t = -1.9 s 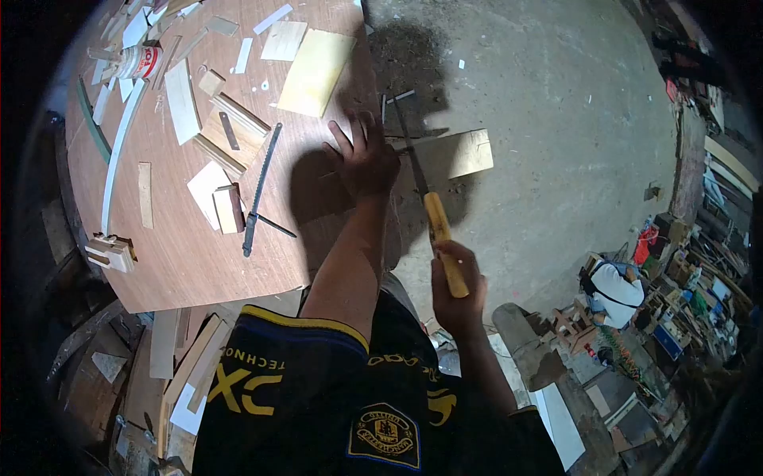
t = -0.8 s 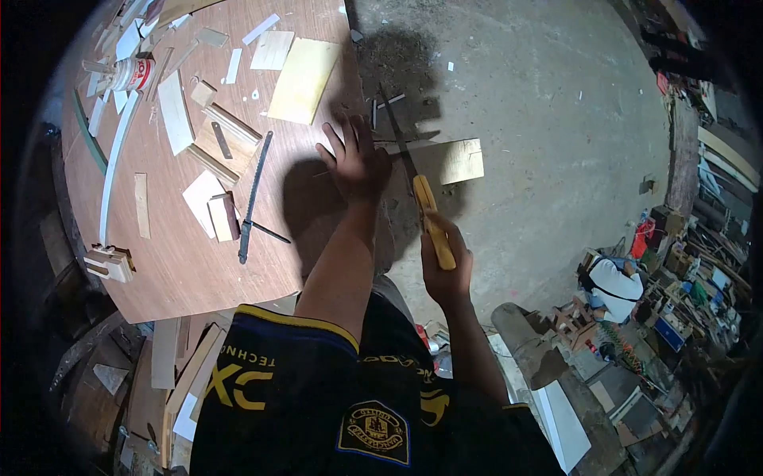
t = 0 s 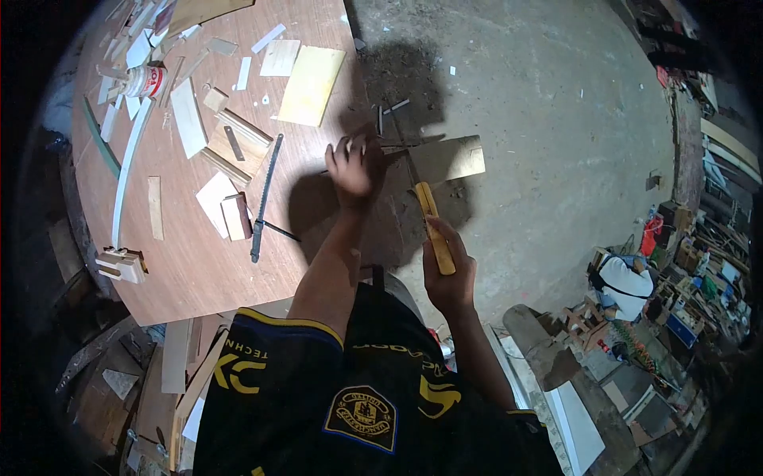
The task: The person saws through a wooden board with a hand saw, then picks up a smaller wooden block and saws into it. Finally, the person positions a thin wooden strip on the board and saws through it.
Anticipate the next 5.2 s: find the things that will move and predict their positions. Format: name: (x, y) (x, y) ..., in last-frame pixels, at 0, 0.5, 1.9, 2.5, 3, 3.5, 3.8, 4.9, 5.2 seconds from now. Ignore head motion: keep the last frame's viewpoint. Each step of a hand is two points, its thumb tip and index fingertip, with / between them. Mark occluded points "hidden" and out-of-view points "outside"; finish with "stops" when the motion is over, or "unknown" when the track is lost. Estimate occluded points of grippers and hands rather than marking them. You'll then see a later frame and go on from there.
hand saw with yellow handle: (422, 190) (417, 189) (421, 174) (420, 180) (420, 182) (427, 191) (429, 191) (428, 177) (432, 187)
long thin wooden board: (424, 163) (419, 162) (422, 156) (425, 157) (424, 152) stops
left hand: (382, 157)/(375, 136) (371, 155)/(353, 139) (376, 153)/(372, 131) (370, 141)/(356, 132) (373, 143)/(362, 133) (375, 143)/(367, 134) (376, 141)/(367, 134) stops
right hand: (425, 245)/(432, 218) (421, 244)/(427, 217) (427, 228)/(435, 200) (423, 233)/(443, 200) (427, 242)/(441, 208) (436, 247)/(449, 212) (436, 247)/(448, 208) (433, 234)/(452, 193) (436, 242)/(451, 200)

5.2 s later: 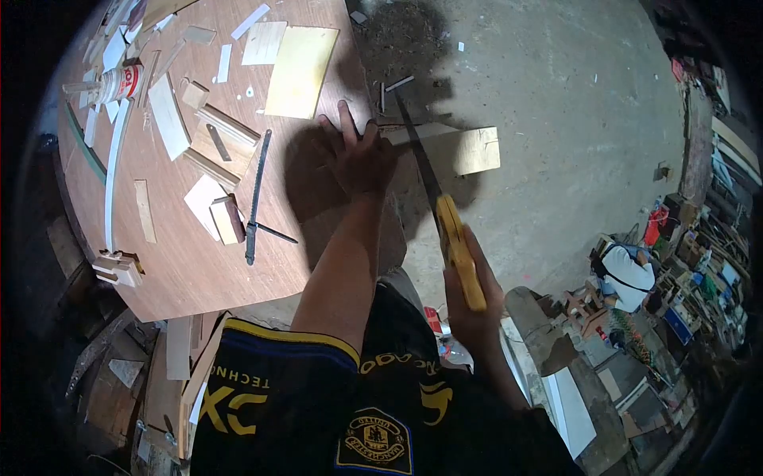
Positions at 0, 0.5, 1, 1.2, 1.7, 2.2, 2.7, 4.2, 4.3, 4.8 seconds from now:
hand saw with yellow handle: (441, 203) (445, 206) (430, 217) (421, 219) (416, 226) (422, 227) (422, 235) (427, 213) stops
long thin wooden board: (439, 154) (444, 147) (429, 161) (416, 169) (416, 169) (416, 169) (416, 169) (423, 164) stops
pale rectangular wooden block: (302, 71) (302, 71) (302, 71) (302, 71) (305, 61) (314, 108) (338, 159) stops
left hand: (379, 136)/(374, 125) (374, 134)/(370, 128) (368, 136)/(359, 129) (360, 136)/(352, 122) (335, 64)/(285, 41) (342, 111)/(280, 82) (366, 160)/(315, 154) (361, 142)/(340, 127) stops
right hand: (443, 266)/(462, 221) (449, 273)/(476, 223) (426, 286)/(454, 240) (418, 287)/(444, 240) (410, 286)/(436, 238) (417, 283)/(439, 238) (417, 283)/(442, 239) (429, 286)/(451, 238) (428, 285)/(452, 233) (431, 282)/(440, 240)

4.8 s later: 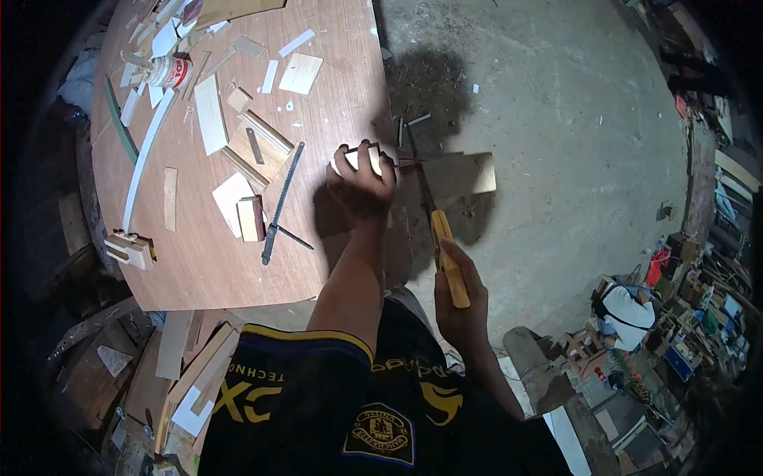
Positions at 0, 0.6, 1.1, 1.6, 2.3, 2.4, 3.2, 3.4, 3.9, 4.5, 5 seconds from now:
hand saw with yellow handle: (436, 217) (437, 225) (443, 234) (446, 217) (445, 220) (445, 210) (443, 196) (439, 173) (437, 155) stops
long thin wooden board: (436, 178) (436, 177) (437, 176) (445, 176) (441, 176) (443, 175) (445, 173) (444, 149) (439, 135) (445, 142) (444, 140)
pale rectangular wooden block: (359, 174) (359, 172) (359, 171) (361, 168) (363, 170) (362, 169) (363, 169) (358, 150) (356, 135) stops
left hand: (382, 159)/(365, 145) (382, 160)/(366, 144) (381, 161)/(365, 146) (386, 158)/(371, 142) (385, 153)/(370, 139) (387, 158)/(372, 143) (386, 155)/(369, 141) (382, 138)/(361, 124) (378, 121)/(362, 106) (384, 123)/(368, 106) (385, 124)/(370, 105)
right hand: (436, 278)/(445, 241) (438, 291)/(447, 256) (446, 294)/(451, 261) (447, 284)/(457, 245) (455, 277)/(460, 238) (451, 271)/(456, 235) (447, 247)/(454, 210) (442, 224)/(448, 189) (441, 211)/(445, 173) (452, 214)/(455, 182) (442, 210)/(454, 173)

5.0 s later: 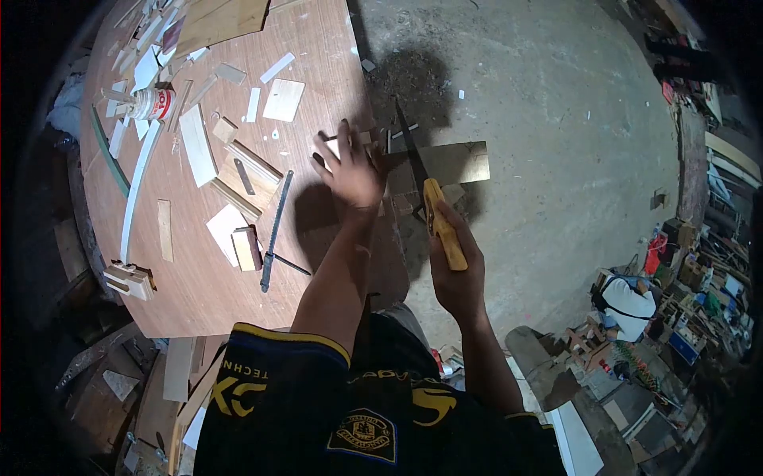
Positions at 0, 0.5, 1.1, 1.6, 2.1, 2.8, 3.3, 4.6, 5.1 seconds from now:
hand saw with yellow handle: (429, 186) (425, 181) (427, 183) (431, 190) (430, 194) (432, 193) (443, 199) (427, 188) (426, 183)
long thin wooden board: (432, 164) (429, 162) (431, 157) (432, 156) (430, 157) (432, 157) (437, 162) (405, 172) (420, 162)
pale rectangular wooden block: (349, 161) (354, 164) (352, 162) (351, 164) (352, 163) (354, 164) (357, 162) (285, 196) (285, 196)
left hand: (372, 147)/(355, 129) (391, 150)/(380, 125) (392, 153)/(382, 156) (389, 151)/(382, 150) (390, 151)/(385, 138) (388, 154)/(381, 147) (390, 154)/(386, 150) (355, 155)/(353, 141) (395, 150)/(385, 144)
right hand: (433, 239)/(443, 201) (430, 238)/(438, 197) (427, 246)/(438, 207) (437, 256)/(449, 215) (434, 257)/(449, 214) (442, 250)/(456, 207) (450, 254)/(465, 203) (428, 240)/(437, 203) (427, 242)/(437, 201)

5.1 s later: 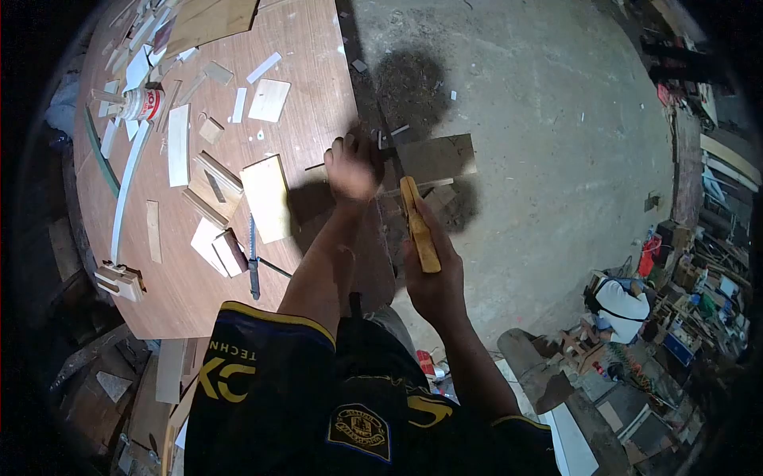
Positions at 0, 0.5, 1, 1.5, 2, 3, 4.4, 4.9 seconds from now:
hand saw with yellow handle: (407, 184) (407, 185) (403, 190) (398, 194) (402, 193) (416, 187) (420, 212) (411, 193)
long thin wooden board: (403, 163) (393, 165) (381, 167) (376, 170) (380, 167) stops
left hand: (380, 150)/(370, 145) (381, 196)/(380, 152) (375, 195)/(376, 152) (355, 188)/(365, 160) (359, 185)/(368, 151) (373, 194)/(367, 153) (363, 172)/(371, 154) (375, 187)/(372, 159)
right hand: (408, 246)/(418, 203) (407, 243)/(424, 195) (409, 245)/(422, 203) (405, 244)/(412, 207) (415, 244)/(419, 206) (431, 227)/(436, 185) (431, 261)/(441, 215) (428, 243)/(438, 202)

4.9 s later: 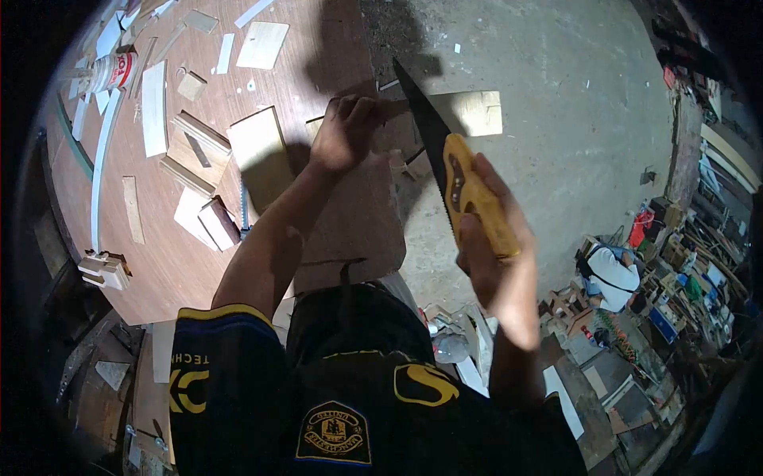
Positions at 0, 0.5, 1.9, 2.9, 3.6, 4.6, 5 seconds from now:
hand saw with yellow handle: (453, 157) (465, 173) (563, 194) (476, 176) (464, 175) stops
long thin wooden board: (403, 121) (406, 119) (435, 121) (414, 121) stops
right hand: (474, 219)/(484, 170) (478, 244)/(493, 186) (573, 260)/(587, 213) (482, 249)/(500, 199) (476, 253)/(491, 201) (479, 253)/(506, 200) (475, 253)/(499, 195)

